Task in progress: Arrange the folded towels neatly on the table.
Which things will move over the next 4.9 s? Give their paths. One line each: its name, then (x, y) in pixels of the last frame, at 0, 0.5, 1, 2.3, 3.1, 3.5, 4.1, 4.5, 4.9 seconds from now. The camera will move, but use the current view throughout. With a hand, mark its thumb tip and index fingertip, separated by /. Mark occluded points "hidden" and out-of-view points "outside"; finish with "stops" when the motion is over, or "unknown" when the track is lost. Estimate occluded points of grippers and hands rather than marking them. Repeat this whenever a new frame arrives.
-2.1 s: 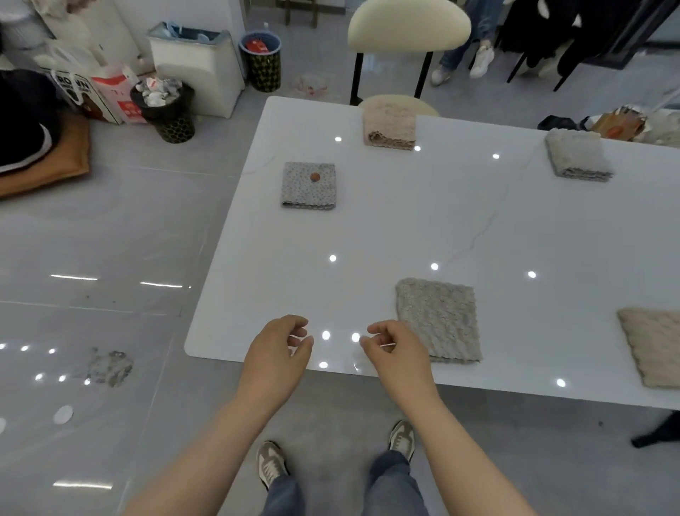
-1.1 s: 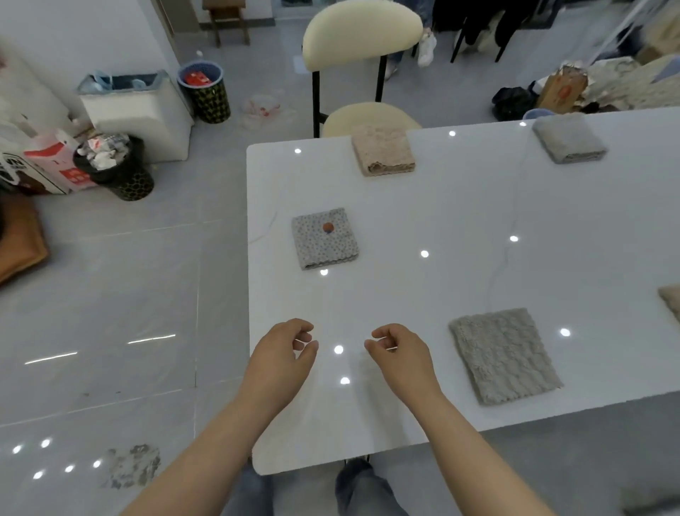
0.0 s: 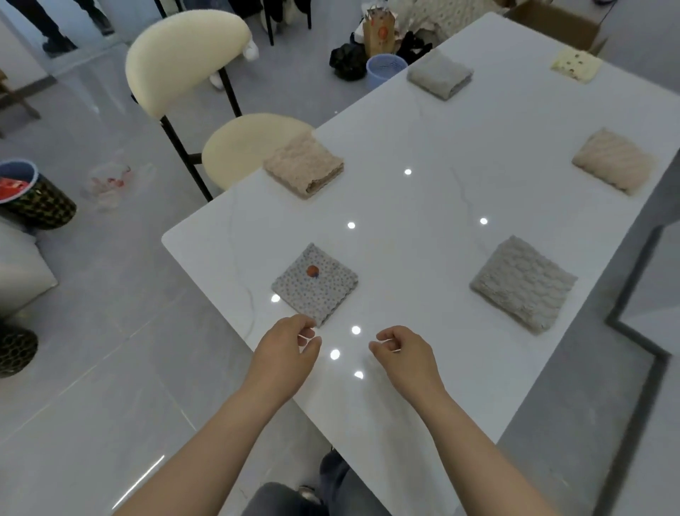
gray speckled towel with strawberry patch: (316, 283) (316, 283) (316, 283) (315, 311) (312, 315) stops
left hand: (315, 330)/(316, 317) (314, 282)/(321, 272) (286, 273)/(293, 262) (288, 301)/(303, 285) (284, 303)/(299, 286) (285, 307)/(300, 286) (278, 296)/(290, 275) (277, 293)/(294, 280) (284, 311)/(301, 299)
right hand: (376, 341)/(377, 335) (372, 320)/(378, 318) (335, 329)/(343, 329) (319, 347)/(325, 345) (316, 348)/(322, 349) (317, 351)/(323, 351) (322, 352)/(332, 349) (316, 342)/(327, 337) (332, 357)/(346, 351)

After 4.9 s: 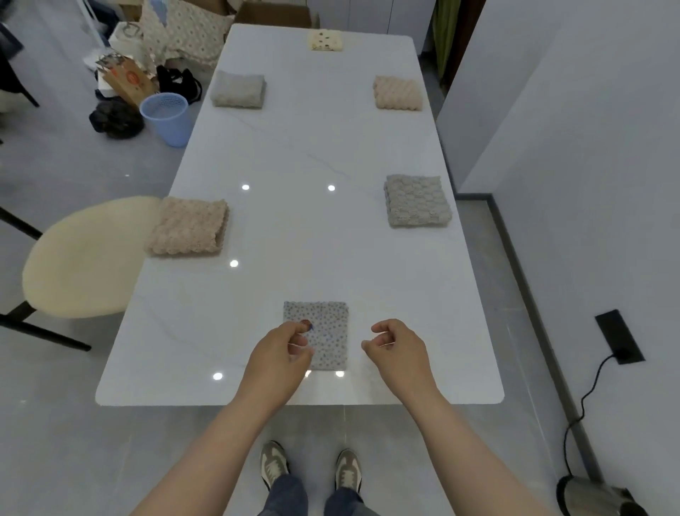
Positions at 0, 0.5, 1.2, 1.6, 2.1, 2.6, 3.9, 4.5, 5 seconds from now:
left hand: (304, 342)/(307, 323) (308, 355)/(301, 334) (302, 365)/(297, 344) (284, 358)/(277, 337) (176, 348)/(182, 326) (123, 315)/(133, 299) (115, 237)/(131, 234) (160, 218)/(179, 217) (168, 211)/(188, 211)
right hand: (368, 340)/(371, 328) (365, 352)/(367, 342) (351, 356)/(353, 365) (347, 352)/(349, 351) (241, 344)/(244, 340) (183, 326)/(191, 325) (151, 287)/(156, 292) (175, 264)/(179, 271) (174, 254)/(179, 260)

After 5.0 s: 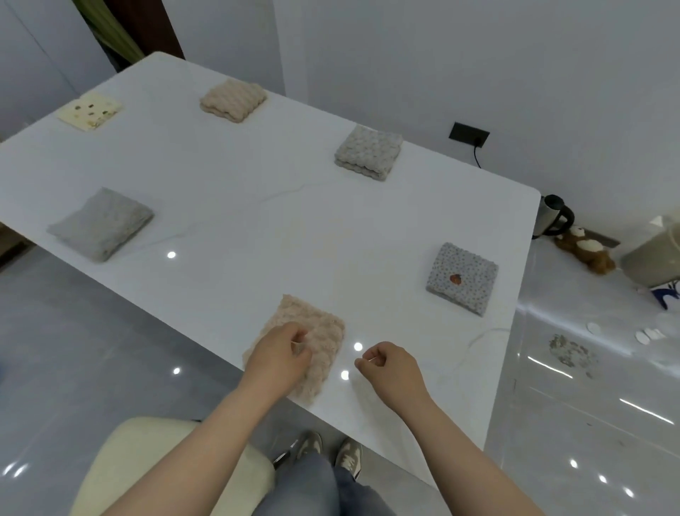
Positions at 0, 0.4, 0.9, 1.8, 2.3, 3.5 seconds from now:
beige-pink fluffy folded towel: (300, 348) (300, 348) (296, 348) (279, 336) (259, 318) (256, 309)
left hand: (306, 342)/(309, 325) (292, 336)/(296, 321) (283, 303)/(286, 290) (260, 311)/(265, 299) (243, 296)/(248, 286) (239, 274)/(243, 261)
right hand: (359, 356)/(364, 356) (342, 356)/(349, 353) (329, 331)/(350, 330) (303, 326)/(309, 331) (284, 311)/(291, 315) (295, 294)/(318, 292)

